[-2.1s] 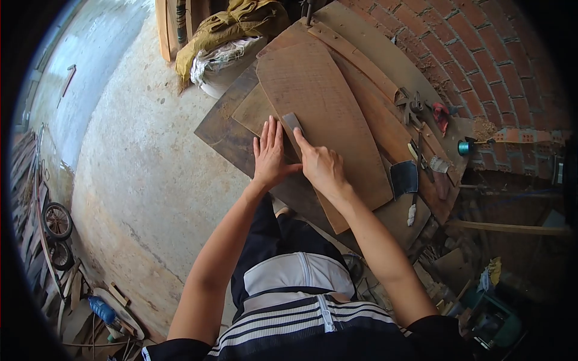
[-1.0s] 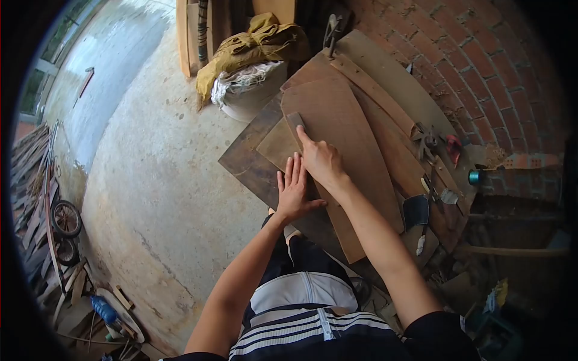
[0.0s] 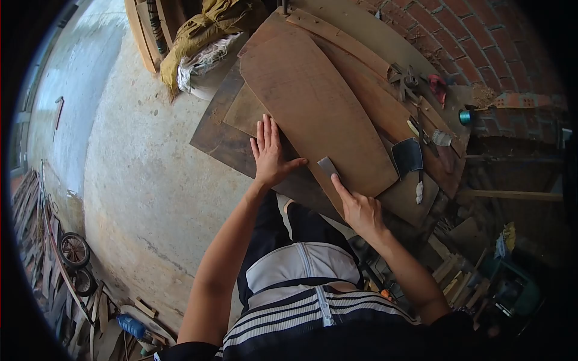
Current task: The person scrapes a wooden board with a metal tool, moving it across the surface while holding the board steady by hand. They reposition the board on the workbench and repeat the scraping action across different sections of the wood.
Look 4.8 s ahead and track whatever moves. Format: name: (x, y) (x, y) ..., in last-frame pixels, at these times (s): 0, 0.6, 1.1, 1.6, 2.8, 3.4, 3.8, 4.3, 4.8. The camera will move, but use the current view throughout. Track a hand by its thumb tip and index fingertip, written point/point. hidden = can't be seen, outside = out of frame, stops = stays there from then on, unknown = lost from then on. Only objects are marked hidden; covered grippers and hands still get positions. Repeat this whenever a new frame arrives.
flat metal scraper blade: (330, 170) (332, 178) (357, 189) (353, 183) (355, 143) (359, 136) (358, 163) (349, 161) (352, 172)
curved brown wooden board: (316, 113) (323, 119) (329, 124) stops
right hand: (346, 201)/(336, 175) (346, 210)/(339, 184) (368, 221)/(362, 195) (365, 211)/(357, 189) (364, 175)/(359, 149) (366, 165)/(364, 140) (368, 196)/(362, 173) (359, 196)/(353, 172) (361, 204)/(356, 179)

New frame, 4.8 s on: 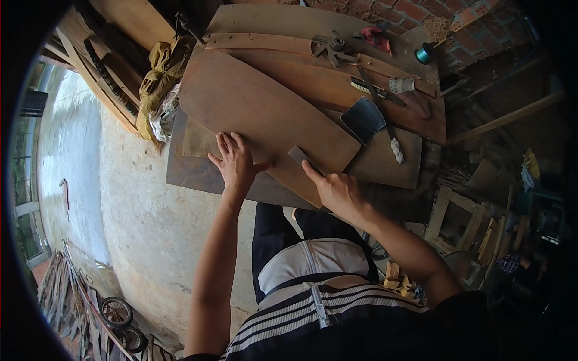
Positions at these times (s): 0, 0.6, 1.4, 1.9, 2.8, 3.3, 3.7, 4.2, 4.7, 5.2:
flat metal scraper blade: (299, 156) (278, 141) (311, 158) (303, 142) (317, 129) (337, 131) (340, 135) (329, 126) (318, 122) (325, 152)
right hand: (322, 184)/(306, 161) (305, 169)/(288, 146) (337, 185)/(320, 163) (330, 170)/(313, 148) (341, 161)/(328, 138) (359, 162)/(348, 139) (362, 162)/(349, 141) (354, 153)/(338, 132) (342, 147)/(325, 125) (349, 177)/(332, 156)

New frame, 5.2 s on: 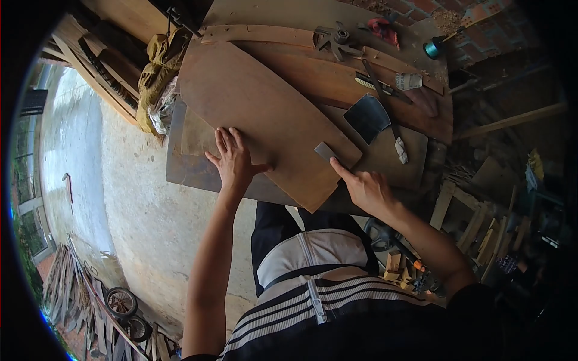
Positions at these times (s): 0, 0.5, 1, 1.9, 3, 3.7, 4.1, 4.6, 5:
flat metal scraper blade: (326, 153) (319, 168) (307, 170) (279, 162) (247, 138) (249, 147) (222, 125) (209, 116) (203, 113)
curved brown wooden board: (268, 116) (267, 115) (268, 116) (268, 121) (258, 115) (251, 110) stops
left hand: (268, 171)/(231, 129) (268, 171)/(231, 129) (268, 172)/(230, 129) (266, 175)/(230, 131) (265, 176)/(223, 138) stops
right hand: (350, 180)/(333, 157) (342, 194)/(324, 172) (330, 195)/(313, 173) (308, 192)/(289, 169) (271, 167)/(256, 143) (270, 172)/(254, 149) (244, 150)/(233, 129) (231, 141)/(220, 120) (222, 139)/(212, 117)

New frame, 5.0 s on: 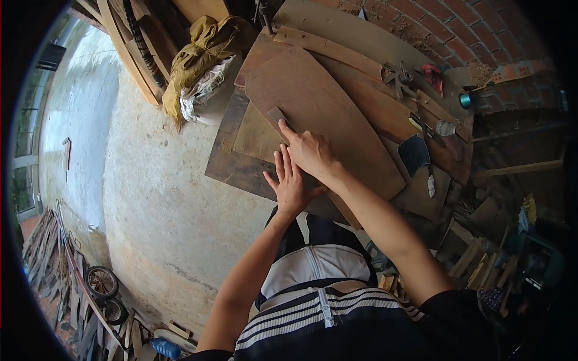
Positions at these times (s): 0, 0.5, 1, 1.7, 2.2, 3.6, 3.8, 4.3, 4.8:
flat metal scraper blade: (277, 116) (315, 137) (341, 157) (343, 133) (362, 151) (360, 164) (331, 123) (336, 130) (336, 148)
curved brown wooden board: (322, 122) (325, 124) (327, 127) (335, 130) (334, 130) (328, 127) stops
right hand: (293, 148)/(286, 123) (330, 167)/(321, 142) (355, 187)/(346, 161) (354, 169)/(347, 141) (374, 182)/(367, 157) (373, 188)/(363, 168) (348, 156)/(338, 134) (349, 160)/(341, 138) (348, 179)/(340, 154)

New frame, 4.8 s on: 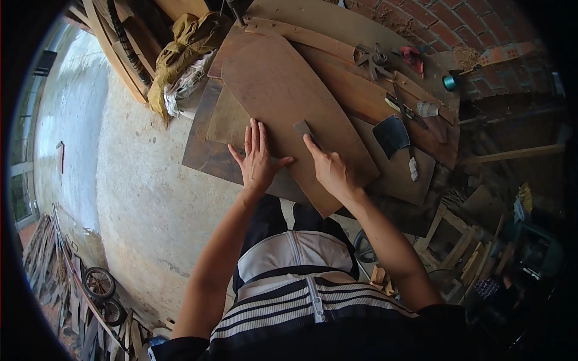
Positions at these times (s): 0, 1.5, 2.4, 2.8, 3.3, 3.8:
flat metal scraper blade: (303, 130) (327, 196) (335, 155) (337, 140) (360, 147) (359, 142)
curved brown wooden board: (296, 114) (308, 123) stops
left hand: (292, 163)/(259, 124) (287, 169)/(261, 122) (302, 178)/(285, 124) stops
right hand: (318, 161)/(308, 136) (340, 223)/(331, 200) (349, 188)/(344, 163) (355, 179)/(349, 153) (371, 184)/(368, 159) (372, 174)/(366, 150)

